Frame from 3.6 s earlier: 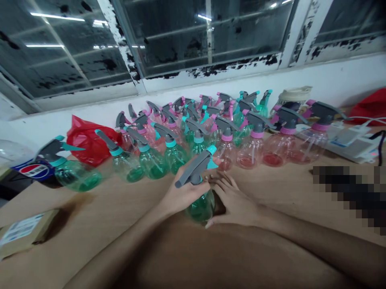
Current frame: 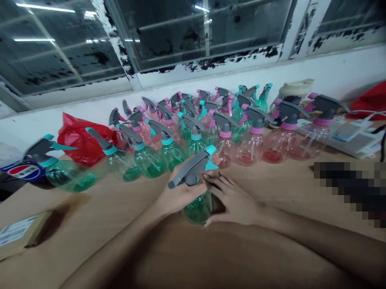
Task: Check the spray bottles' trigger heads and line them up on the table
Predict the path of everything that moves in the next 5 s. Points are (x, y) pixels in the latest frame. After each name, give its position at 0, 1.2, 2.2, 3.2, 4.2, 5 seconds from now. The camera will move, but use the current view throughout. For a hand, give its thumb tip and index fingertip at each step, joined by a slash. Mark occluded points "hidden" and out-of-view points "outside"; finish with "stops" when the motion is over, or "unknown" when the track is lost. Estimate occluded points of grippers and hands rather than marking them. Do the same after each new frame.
green spray bottle with grey trigger head: (195, 193) (196, 199) (195, 197) (194, 196) (85, 208) hidden
left hand: (205, 183)/(210, 173) (214, 193)/(214, 167) (209, 178)/(209, 176) (202, 197)/(199, 179) (63, 222)/(58, 215) unknown
right hand: (206, 226)/(201, 185) (208, 237)/(197, 189) (207, 233)/(196, 187) (207, 239)/(202, 193) (213, 227)/(203, 200) (217, 221)/(206, 201)

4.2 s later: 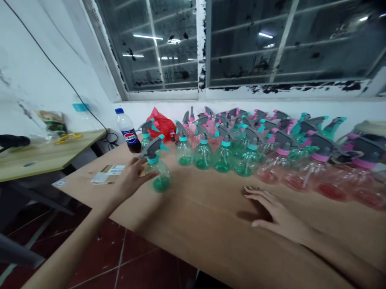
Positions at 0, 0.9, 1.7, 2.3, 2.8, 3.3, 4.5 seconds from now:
green spray bottle with grey trigger head: (156, 168) hidden (166, 144) stops
green spray bottle with grey trigger head: (184, 147) (184, 147) (184, 147) (183, 149) (181, 152) (192, 176) (259, 189)
right hand: (251, 221)/(244, 197) (256, 220)/(247, 199) (254, 219)/(247, 199) (250, 215)/(245, 199) (250, 215)/(245, 198) (249, 215)/(245, 197) (276, 212)/(267, 194)

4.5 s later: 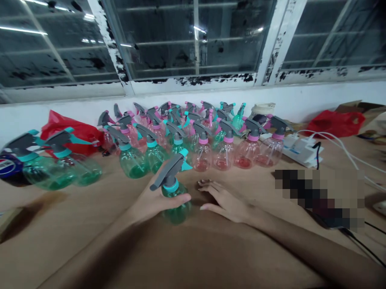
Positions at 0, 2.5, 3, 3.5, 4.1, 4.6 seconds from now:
green spray bottle with grey trigger head: (174, 197) hidden (178, 191) (181, 193) stops

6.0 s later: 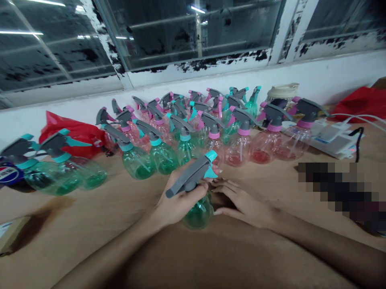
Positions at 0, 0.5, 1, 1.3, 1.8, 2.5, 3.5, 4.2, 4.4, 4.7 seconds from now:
left hand: (206, 184)/(209, 178) (204, 184)/(202, 181) (206, 181)/(210, 174) (208, 183)/(212, 169) (202, 185)/(203, 180) (197, 180)/(199, 176) (196, 180)/(196, 178) (206, 177)/(202, 164) (208, 179)/(201, 156) (210, 181)/(197, 159)

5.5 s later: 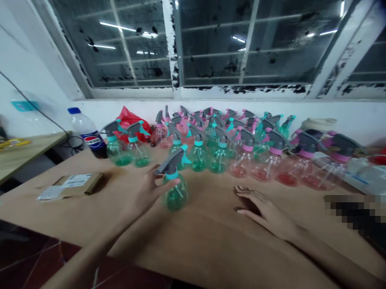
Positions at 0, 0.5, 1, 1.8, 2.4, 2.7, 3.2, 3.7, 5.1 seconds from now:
green spray bottle with grey trigger head: (174, 185) (149, 159) (154, 154) (156, 151) (157, 148) stops
green spray bottle with grey trigger head: (177, 147) (177, 147) (177, 147) (175, 159) (192, 194) (216, 204) (227, 203) (227, 191) (232, 186)
left hand: (178, 178)/(173, 170) (152, 155)/(149, 152) (157, 151)/(152, 151) (159, 149)/(155, 143) (197, 196)/(192, 174) (222, 199)/(221, 187) (242, 190)/(243, 176) (237, 180)/(245, 176) (245, 179)/(254, 170)
right hand: (241, 211)/(237, 195) (212, 183)/(212, 177) (175, 156)/(183, 145) (166, 160)/(182, 146) (183, 198)/(198, 182) (214, 226)/(218, 194) (209, 234)/(224, 191) (242, 206)/(241, 182) (245, 201)/(244, 186)

